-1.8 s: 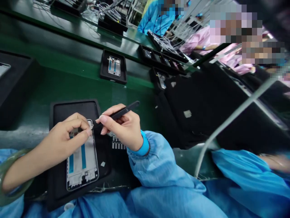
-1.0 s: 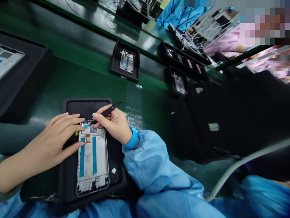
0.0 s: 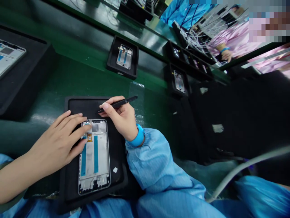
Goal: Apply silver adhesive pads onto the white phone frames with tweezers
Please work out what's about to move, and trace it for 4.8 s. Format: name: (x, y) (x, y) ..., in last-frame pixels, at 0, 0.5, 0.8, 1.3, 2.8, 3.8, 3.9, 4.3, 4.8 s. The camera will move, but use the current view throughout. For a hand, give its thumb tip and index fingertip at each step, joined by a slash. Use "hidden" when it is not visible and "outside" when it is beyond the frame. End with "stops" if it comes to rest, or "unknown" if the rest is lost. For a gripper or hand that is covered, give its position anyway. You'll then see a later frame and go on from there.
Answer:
black tweezers: (118, 104) (110, 109) (107, 116) (107, 112) (107, 112) (107, 98) (103, 95) (113, 22) (127, 51)
black tray with white phone frame: (94, 155) (94, 155) (94, 155) (94, 155) (94, 155) (96, 153) (96, 152) outside (41, 19)
black tray with white phone frame: (123, 57) (123, 57) (123, 57) (123, 57) (123, 57) (123, 57) (123, 57) (123, 57) (94, 29)
left hand: (84, 140)/(91, 127) (85, 140)/(92, 124) (85, 140)/(91, 124) (85, 140)/(92, 124) (86, 140)/(90, 123) (86, 138)/(91, 124) (82, 135)/(88, 120) (60, 114)/(55, 93) (65, 118)/(65, 102)
right hand: (100, 105)/(105, 105) (95, 112)/(98, 110) (95, 115)/(95, 115) (93, 114)/(94, 114) (92, 114)/(94, 114) (104, 101)/(103, 98) (107, 96)/(106, 93) (108, 32)/(112, 40) (104, 68)/(105, 62)

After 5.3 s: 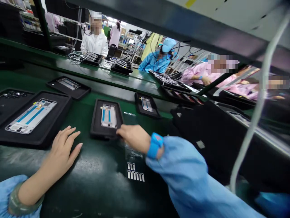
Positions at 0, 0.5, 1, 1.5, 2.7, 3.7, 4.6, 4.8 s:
black tweezers: (132, 118) (153, 149) (148, 152) (147, 163) (144, 143) (147, 155) (135, 144) (127, 143)
black tray with white phone frame: (107, 118) (98, 170) (101, 173) stops
silver adhesive pad: hidden hidden hidden (133, 164) hidden hidden (123, 144) (116, 142)
left hand: (80, 144)/(81, 133) (94, 163)/(96, 142) (102, 175)/(111, 157) (130, 197)/(134, 177) (118, 157)/(117, 154) (130, 166)/(127, 160) (126, 144)/(123, 143) (120, 141)/(116, 142)
right hand: (122, 138)/(118, 136) (147, 143)/(140, 147) (139, 151)/(142, 152) (137, 163)/(140, 164) (133, 142)/(135, 143) (141, 155)/(140, 154) (120, 149)/(122, 145) (114, 147)/(117, 148)

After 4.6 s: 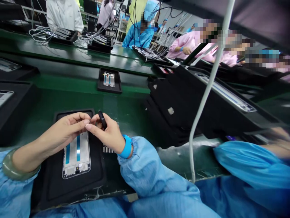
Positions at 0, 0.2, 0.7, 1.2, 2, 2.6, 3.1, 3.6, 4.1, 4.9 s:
black tweezers: (102, 119) (95, 121) (103, 111) (94, 113) (93, 124) (86, 114) (85, 115) (85, 115) (86, 107) (82, 116)
silver adhesive pad: (89, 122) (83, 121) (75, 119) (73, 118) (75, 125) (72, 124) (72, 125) (72, 125) hidden hidden
left hand: (91, 121)/(91, 121) (84, 119)/(83, 121) (74, 117)/(74, 117) (75, 120)/(71, 112) (76, 125)/(71, 119) (74, 142)/(71, 135) (75, 142)/(70, 134) (73, 141)/(74, 130) (74, 140)/(75, 130) (74, 140)/(74, 128)
right hand: (85, 126)/(91, 123) (81, 126)/(85, 127) (102, 104)/(93, 114) (81, 112)/(84, 113) (77, 122)/(78, 122) (74, 114)/(78, 118) (74, 115)/(77, 119) (73, 116)/(77, 119) (74, 108)/(78, 110) (73, 118)/(72, 118)

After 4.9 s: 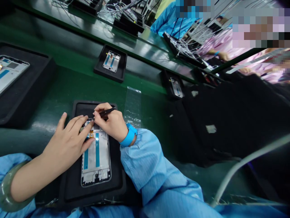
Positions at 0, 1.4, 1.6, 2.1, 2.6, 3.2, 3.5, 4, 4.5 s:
black tweezers: (105, 113) (105, 111) (104, 112) (105, 113) (104, 111) (101, 119) (103, 108) hidden hidden
black tray with white phone frame: (95, 153) (95, 153) (95, 153) (95, 153) (95, 153) (95, 153) (95, 152) (117, 87) (125, 83)
black tray with white phone frame: (111, 62) (111, 62) (111, 62) (111, 62) (111, 62) (111, 62) (111, 62) (111, 62) (92, 49)
left hand: (92, 137)/(93, 122) (92, 137)/(92, 122) (92, 137)/(92, 123) (92, 137)/(93, 122) (92, 137)/(92, 122) (92, 136)/(92, 122) (91, 137)/(91, 125) (84, 73)/(84, 63) (88, 69)/(86, 62)
right hand: (95, 113)/(94, 112) (94, 111)/(93, 111) (94, 112)/(93, 111) (93, 113)/(93, 113) (91, 112)/(92, 110) (93, 115)/(91, 116) (104, 109)/(100, 103) (148, 77)/(147, 80) (131, 97)/(130, 90)

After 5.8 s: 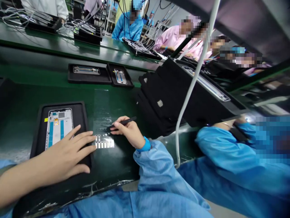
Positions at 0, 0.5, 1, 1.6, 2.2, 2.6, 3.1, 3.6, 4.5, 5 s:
black tweezers: (122, 123) (114, 130) (111, 121) (77, 109) (74, 112) (73, 115) (73, 115) (70, 120) (71, 114) (71, 113)
silver adhesive pad: (99, 137) (99, 137) (97, 128) (57, 118) (54, 125) (57, 127) (57, 127) hidden hidden hidden
left hand: (89, 168)/(96, 150) (95, 161)/(102, 144) (94, 158)/(99, 141) (61, 141)/(60, 133) (56, 136)/(55, 135) (58, 146)/(57, 138) (58, 145)/(57, 137) (57, 144)/(61, 132) stops
right hand: (115, 121)/(117, 123) (104, 129)/(110, 131) (105, 117)/(107, 120) (65, 107)/(69, 106) (58, 116)/(63, 115) (58, 118)/(63, 116) (58, 118)/(62, 117) (57, 125)/(59, 124) (57, 119)/(61, 117) (59, 118)/(61, 116)

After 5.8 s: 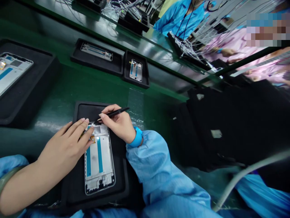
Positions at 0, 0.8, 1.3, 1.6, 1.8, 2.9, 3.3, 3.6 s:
black tweezers: (112, 114) (111, 117) (110, 118) (108, 113) (101, 109) (170, 58) (126, 78) hidden
black tray with white phone frame: (98, 157) (98, 157) (98, 157) (98, 157) (97, 159) (163, 73) (165, 75) (165, 75)
black tray with white phone frame: (136, 70) (136, 70) (136, 70) (136, 70) (136, 70) (136, 70) (138, 57) (122, 119)
left hand: (89, 142)/(93, 128) (89, 142)/(92, 129) (89, 142)/(92, 128) (89, 141)/(93, 128) (89, 141)/(92, 127) (77, 130)/(78, 112) (77, 127)/(76, 108) (74, 127)/(71, 105)
right hand: (99, 116)/(99, 115) (97, 117)/(98, 117) (100, 116)/(100, 116) (108, 111)/(101, 106) (105, 108)/(98, 101) (167, 65)/(166, 61) (130, 80)/(127, 76) (123, 141)/(119, 137)

